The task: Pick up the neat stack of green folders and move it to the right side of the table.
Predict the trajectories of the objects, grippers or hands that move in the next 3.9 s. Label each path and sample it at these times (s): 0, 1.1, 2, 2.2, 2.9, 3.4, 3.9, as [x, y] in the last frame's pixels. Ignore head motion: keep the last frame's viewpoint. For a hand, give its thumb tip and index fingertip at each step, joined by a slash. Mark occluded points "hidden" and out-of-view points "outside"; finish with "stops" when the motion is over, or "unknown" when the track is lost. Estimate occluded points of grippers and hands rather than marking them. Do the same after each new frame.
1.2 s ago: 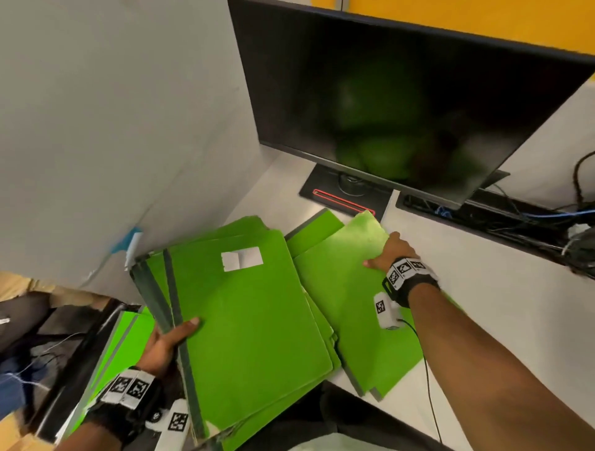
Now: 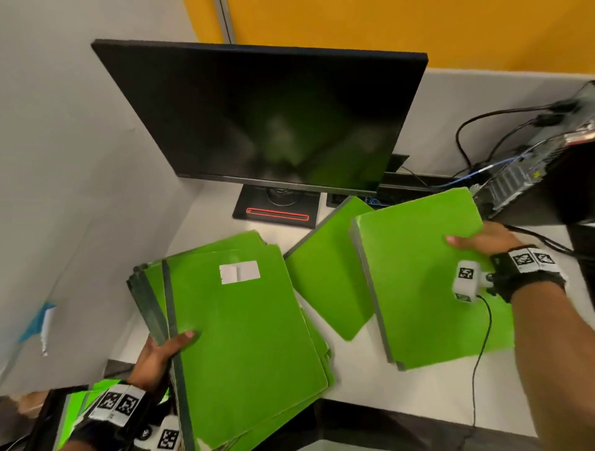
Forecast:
stack of green folders: [240, 342] [240, 339] [308, 322] [319, 315] [327, 305] [369, 249] [380, 251]
few green folders: [430, 277] [361, 256] [333, 306] [335, 308] [336, 303] [376, 261] [382, 278]
single green folder: [333, 268] [332, 315] hidden hidden hidden hidden hidden
left hand: [195, 327]/[194, 317] [198, 329]/[193, 320] [281, 298]/[270, 278] [288, 288]/[276, 273] [302, 293]/[284, 257] [327, 284]/[322, 250] [331, 260]/[297, 180]
right hand: [441, 244]/[452, 234] [392, 262]/[397, 266] [373, 290]/[377, 266] [372, 287]/[376, 261] [360, 253]/[363, 251] [423, 243]/[451, 215] [461, 240]/[448, 219]

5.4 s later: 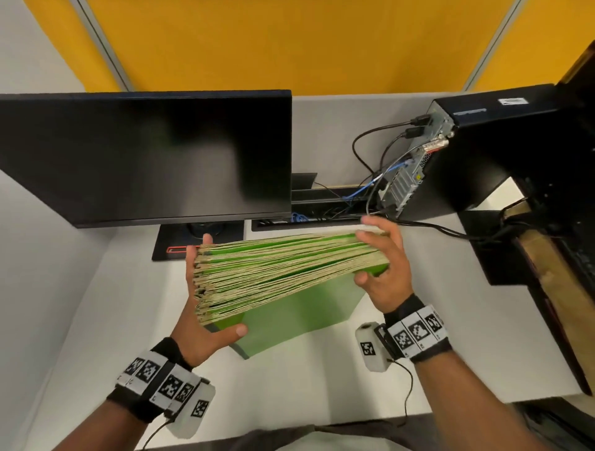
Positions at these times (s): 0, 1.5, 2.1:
stack of green folders: [290, 288] [456, 330] [444, 324]
few green folders: [297, 312] [463, 332] [450, 325]
left hand: [248, 322]/[207, 261] [429, 278]/[393, 282] [414, 276]/[381, 282]
right hand: [360, 265]/[354, 227] [484, 276]/[483, 291] [471, 271]/[490, 282]

